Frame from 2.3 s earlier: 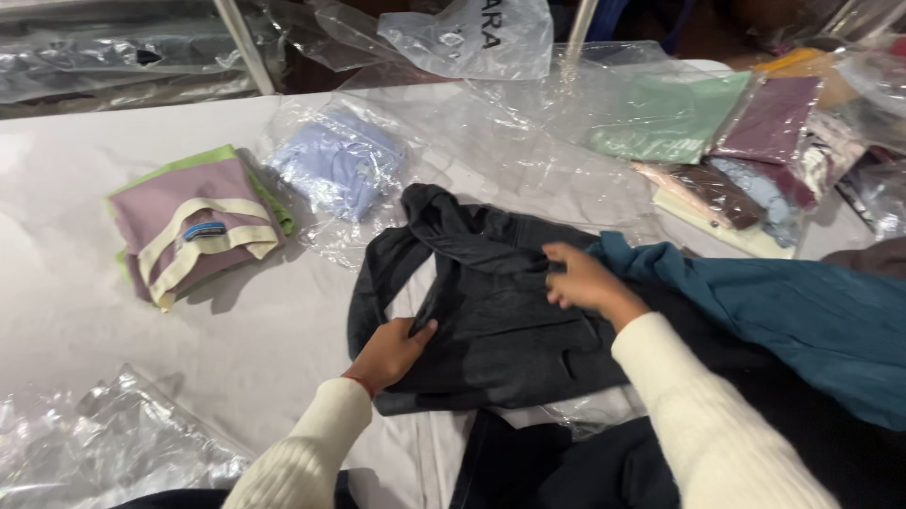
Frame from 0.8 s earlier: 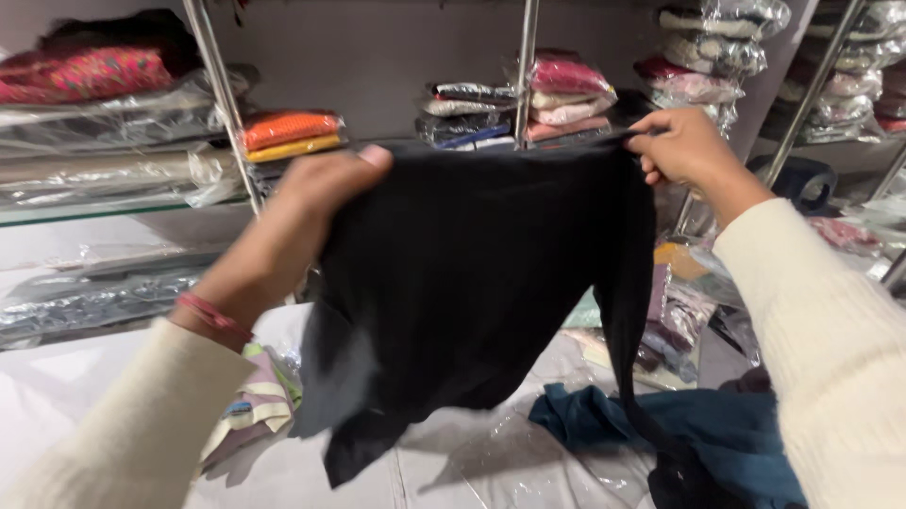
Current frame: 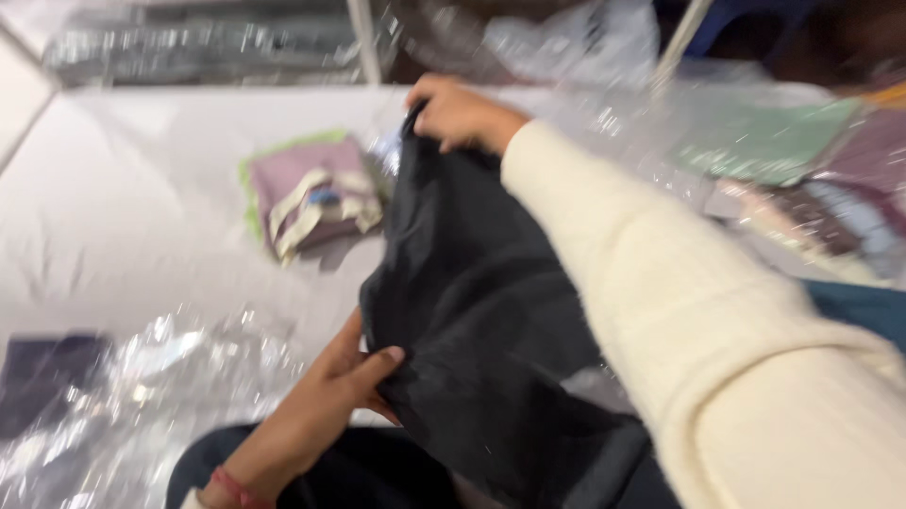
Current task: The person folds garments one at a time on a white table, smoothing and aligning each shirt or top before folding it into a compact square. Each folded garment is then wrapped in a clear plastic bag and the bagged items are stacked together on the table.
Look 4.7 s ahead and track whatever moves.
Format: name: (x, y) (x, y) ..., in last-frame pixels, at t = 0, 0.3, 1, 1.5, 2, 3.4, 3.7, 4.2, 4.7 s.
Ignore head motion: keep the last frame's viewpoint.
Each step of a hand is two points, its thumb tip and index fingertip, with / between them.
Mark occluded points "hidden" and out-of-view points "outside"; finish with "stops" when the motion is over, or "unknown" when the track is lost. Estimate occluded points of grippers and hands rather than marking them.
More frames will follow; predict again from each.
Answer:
dark grey hoodie: (488, 304) (465, 317) (500, 302) (494, 298) (510, 291) (499, 311) (508, 301) (505, 308) (512, 316)
left hand: (395, 352)/(396, 296) (333, 391)/(316, 347) (437, 444)/(449, 425) (428, 446)/(426, 444) (392, 328)/(396, 322) (395, 343)/(372, 318) (384, 345)/(357, 344) (382, 394)/(388, 380) (420, 241)/(399, 233)
right hand: (419, 126)/(408, 107) (428, 256)/(412, 245) (559, 385)/(562, 338) (631, 341)/(606, 313) (685, 338)/(663, 325) (563, 269)/(562, 276) (604, 172)/(591, 162) (696, 334)/(678, 328) (620, 257)/(617, 232)

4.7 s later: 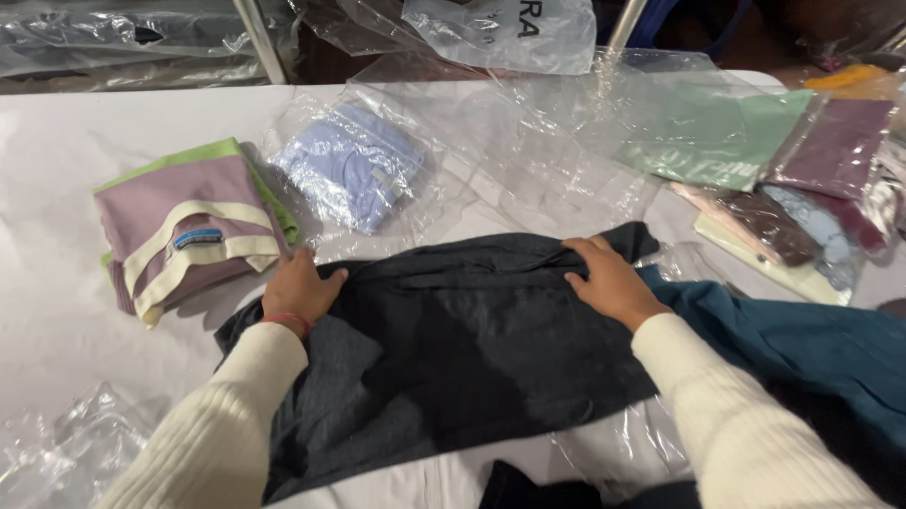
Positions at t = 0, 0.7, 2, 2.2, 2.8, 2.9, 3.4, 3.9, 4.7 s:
dark grey hoodie: (453, 353) (446, 350) (449, 375) (455, 371) (431, 376) (427, 377) (429, 370) (422, 375) (439, 370)
left hand: (340, 271)/(316, 261) (322, 274)/(315, 269) (305, 334)/(294, 341) (317, 333)/(301, 344) (207, 325)/(200, 318) (183, 364)/(153, 344) (237, 363)/(237, 324) (140, 451)/(133, 433) outside
right hand: (571, 278)/(567, 248) (558, 258)/(546, 230) (714, 219)/(718, 217) (693, 269)/(698, 256) (426, 334)/(434, 296) (425, 335)/(434, 295) (442, 334)/(443, 299) (445, 334)/(446, 299) (333, 408)/(343, 348)

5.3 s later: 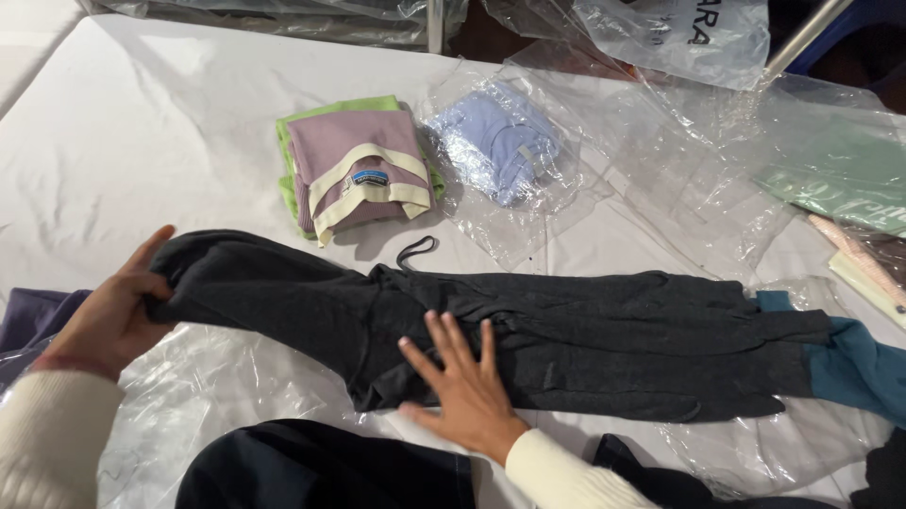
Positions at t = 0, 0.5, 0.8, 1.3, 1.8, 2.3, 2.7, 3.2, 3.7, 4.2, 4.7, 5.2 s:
dark grey hoodie: (517, 342) (513, 344) (556, 346) (580, 338) (574, 347) (539, 347) (535, 347) (529, 350) (513, 348) (590, 350) (524, 356) (523, 358)
left hand: (163, 291)/(172, 235) (161, 307)/(157, 242) (320, 306)/(317, 218) (430, 331)/(437, 305) (598, 343)/(606, 319) (660, 323)/(660, 322) (661, 341)/(643, 318) (621, 309)/(616, 294) (696, 427)/(660, 378) (729, 426)/(712, 414) (432, 420)/(465, 405) (466, 389)/(464, 408)
right hand: (403, 409)/(404, 340) (417, 416)/(401, 397) (472, 342)/(457, 327) (533, 325)/(528, 322) (747, 344)/(802, 345) (727, 331)/(733, 328) (712, 328)/(728, 320) (656, 350)/(673, 299) (651, 291)/(654, 303) (711, 275)/(693, 261) (495, 285)/(480, 269) (488, 298)/(493, 301)

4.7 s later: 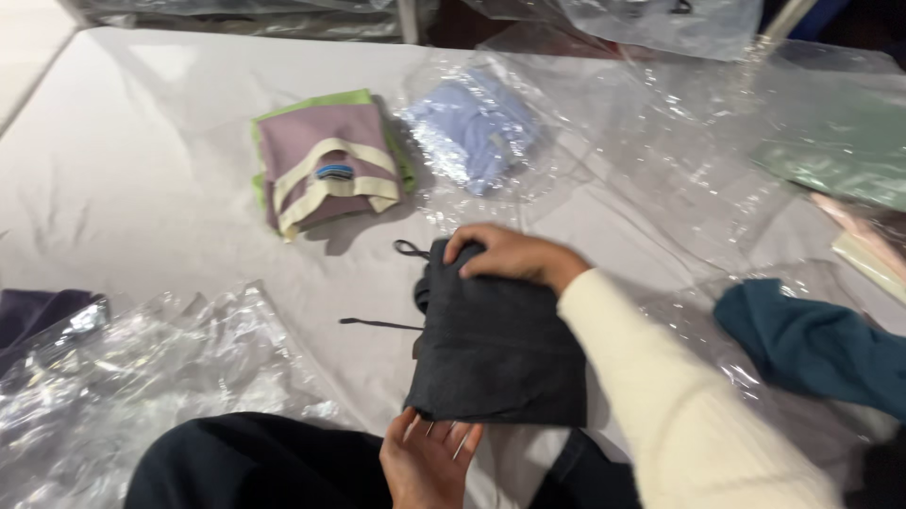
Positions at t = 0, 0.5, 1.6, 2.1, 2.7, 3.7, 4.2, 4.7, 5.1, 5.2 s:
dark grey hoodie: (498, 346) (471, 348) (277, 125) (381, 171) stops
teal sweater: (821, 346) (821, 346) (821, 346) outside outside (745, 344) (903, 314) outside outside outside
left hand: (407, 410)/(444, 396) (441, 380)/(442, 398) (301, 229)/(302, 203) (676, 334)/(688, 321) (662, 286)/(685, 272) (564, 320)/(589, 298) (708, 280)/(669, 225) outside unknown
right hand: (467, 275)/(453, 259) (464, 289)/(474, 292) (439, 212)/(423, 164) (816, 379)/(857, 351) (722, 356)/(751, 330) (756, 399)/(754, 368) outside unknown

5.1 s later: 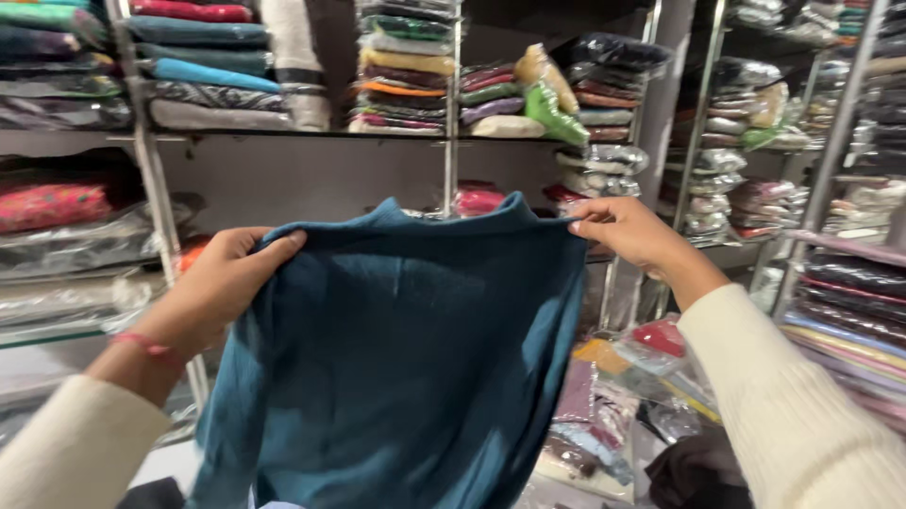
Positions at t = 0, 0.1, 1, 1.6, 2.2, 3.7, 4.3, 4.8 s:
teal sweater: (403, 361) (434, 340) outside outside outside outside outside outside
left hand: (301, 234)/(311, 254) (338, 224)/(356, 246) outside outside outside outside outside outside
right hand: (572, 225)/(567, 223) (595, 196)/(589, 194) (243, 488)/(236, 490) outside outside outside (515, 503)/(510, 495) outside

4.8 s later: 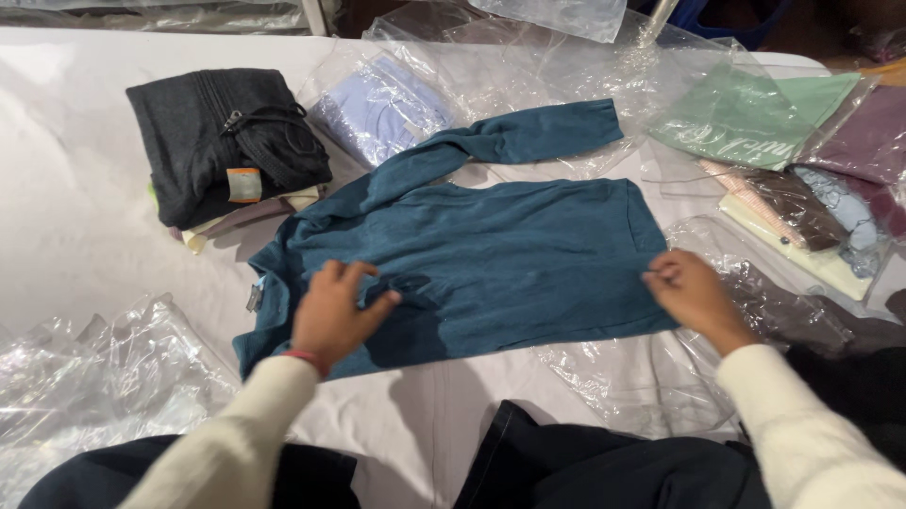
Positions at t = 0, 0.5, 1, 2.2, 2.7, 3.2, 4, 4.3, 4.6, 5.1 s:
teal sweater: (474, 269) (476, 279) (461, 284) (441, 305) (447, 310) (447, 307) (451, 308) (438, 305) (407, 311) (416, 306)
left hand: (390, 299)/(372, 279) (308, 227)/(275, 215) (333, 181)/(326, 182) (328, 293)/(346, 286) (329, 300)/(344, 287) (333, 302)/(337, 288) (353, 260)/(344, 247) (441, 261)/(462, 270) (453, 264)/(453, 273) (581, 326)/(551, 246)
right hand: (645, 277)/(655, 269) (601, 199)/(601, 182) (594, 208)/(598, 194) (622, 127)/(619, 132) (554, 178)/(551, 174) (555, 179)/(552, 171) (631, 267)/(647, 272) (609, 251)/(615, 232) (556, 239)/(551, 228) (567, 262)/(558, 251)

